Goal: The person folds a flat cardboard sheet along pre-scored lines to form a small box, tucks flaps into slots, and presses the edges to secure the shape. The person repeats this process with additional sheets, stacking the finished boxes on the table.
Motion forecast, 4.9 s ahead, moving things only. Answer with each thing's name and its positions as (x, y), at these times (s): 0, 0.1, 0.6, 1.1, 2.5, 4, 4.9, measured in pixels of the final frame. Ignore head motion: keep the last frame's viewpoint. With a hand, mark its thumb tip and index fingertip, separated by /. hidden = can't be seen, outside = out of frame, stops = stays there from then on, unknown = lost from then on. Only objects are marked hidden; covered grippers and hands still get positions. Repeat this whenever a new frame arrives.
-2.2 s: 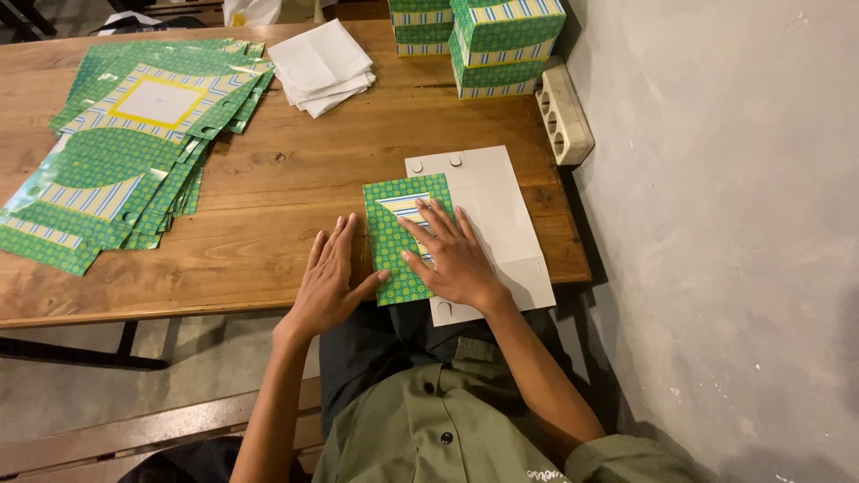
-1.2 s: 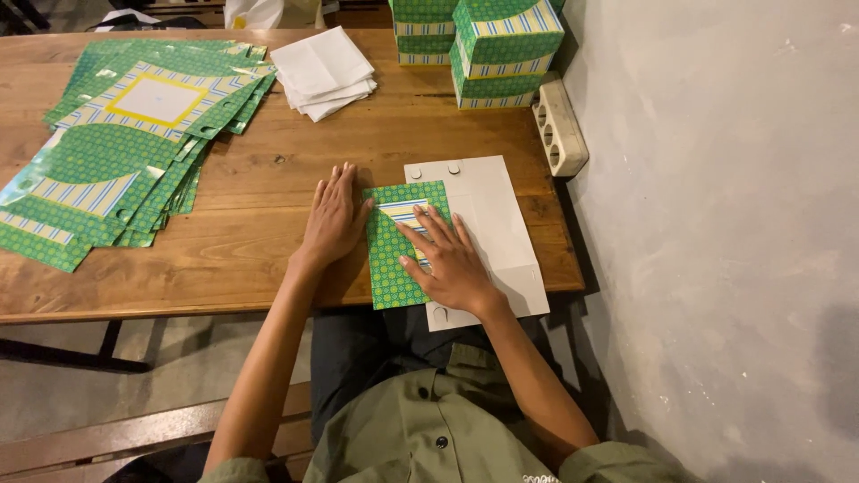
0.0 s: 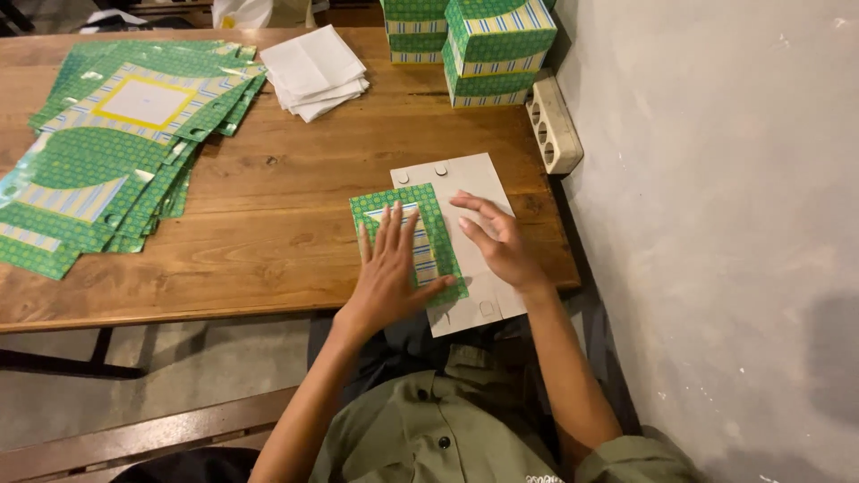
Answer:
green patterned cardboard box sheet: (439, 246) (439, 244) (439, 242) (437, 242) (336, 173) (350, 247) (347, 248)
left hand: (456, 280)/(416, 210) (471, 277)/(431, 209) (466, 276)/(426, 211) (444, 302)/(440, 246) (448, 341)/(439, 316) (406, 256)/(406, 216) (410, 255)/(404, 203)
right hand: (459, 223)/(448, 202) (468, 229)/(463, 205) (464, 236)/(466, 209) (464, 236)/(464, 209) (459, 250)/(417, 203) (452, 214)/(425, 209) (415, 241)/(420, 205)

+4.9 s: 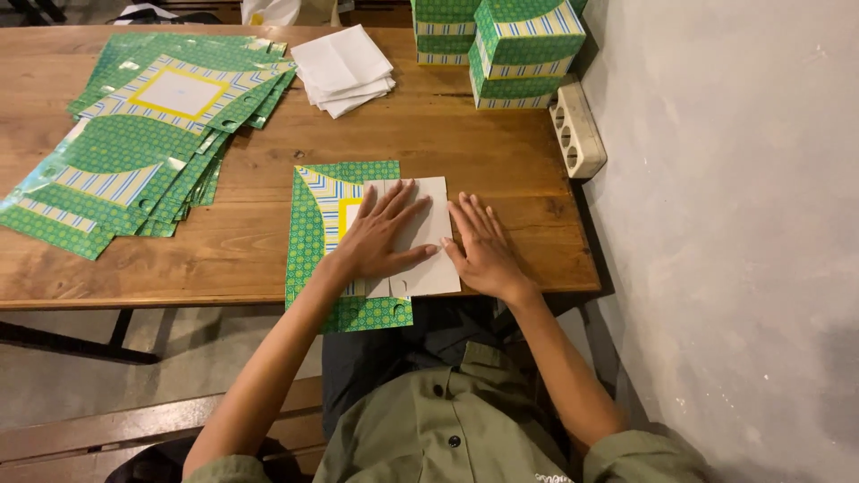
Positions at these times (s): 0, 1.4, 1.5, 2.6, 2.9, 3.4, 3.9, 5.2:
left hand: (436, 253)/(431, 203) (435, 253)/(430, 200) (435, 253)/(430, 201) (434, 253)/(430, 201) (434, 253)/(430, 201) (403, 210)/(368, 176) (401, 214)/(371, 170) (383, 194)/(377, 190)
right hand: (441, 240)/(446, 205) (444, 242)/(464, 199) (444, 228)/(464, 190) (445, 257)/(467, 209) (442, 219)/(462, 181) (444, 200)/(463, 168) (444, 267)/(465, 211) (444, 220)/(466, 177)

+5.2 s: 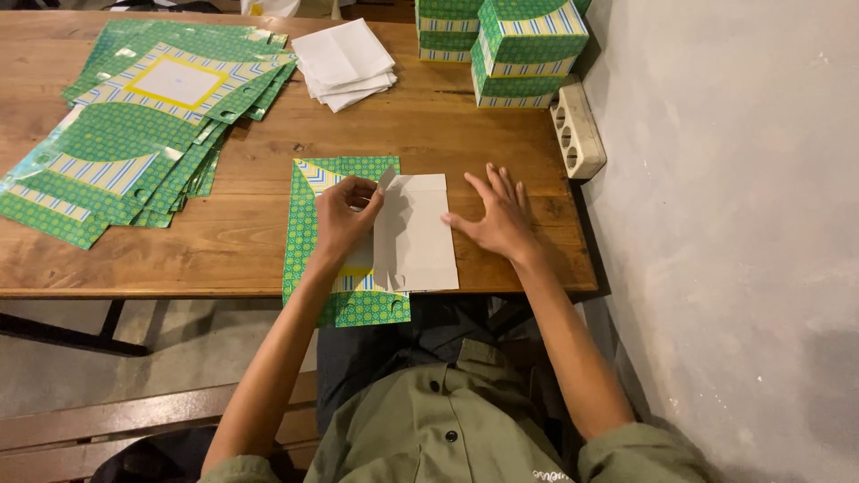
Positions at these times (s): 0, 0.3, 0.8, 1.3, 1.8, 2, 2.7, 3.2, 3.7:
green patterned cardboard box sheet: (372, 241) (379, 233) (425, 126) (337, 187) (321, 211) (321, 213) (361, 221) (364, 215) (355, 213)
left hand: (382, 191)/(377, 187) (398, 171)/(394, 165) outside/(375, 3) (196, 134)/(200, 132) (350, 220)/(331, 177) (411, 253)/(386, 202) (431, 313)/(430, 236) (437, 290)/(416, 205) (418, 244)/(425, 219)
right hand: (443, 219)/(465, 176) (470, 224)/(472, 199) (519, 198)/(505, 185) (503, 205)/(489, 190) (452, 242)/(446, 218) (453, 247)/(445, 220) (477, 297)/(476, 276) (458, 227)/(451, 205) (418, 239)/(418, 204)

